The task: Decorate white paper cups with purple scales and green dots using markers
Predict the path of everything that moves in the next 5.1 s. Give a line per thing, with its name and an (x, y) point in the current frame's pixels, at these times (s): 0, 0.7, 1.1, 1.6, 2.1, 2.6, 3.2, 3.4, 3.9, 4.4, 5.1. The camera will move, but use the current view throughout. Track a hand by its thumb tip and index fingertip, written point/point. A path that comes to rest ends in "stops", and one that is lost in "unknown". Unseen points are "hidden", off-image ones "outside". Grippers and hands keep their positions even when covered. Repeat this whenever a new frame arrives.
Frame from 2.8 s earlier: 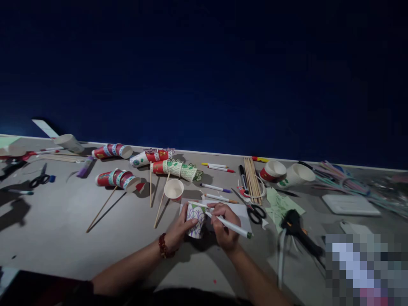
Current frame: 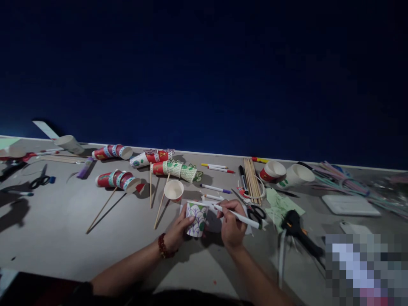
white marker with green end: (238, 216) (231, 222) (227, 225) stops
right hand: (223, 207)/(223, 211) (217, 213)/(216, 216) (211, 217)/(210, 218) stops

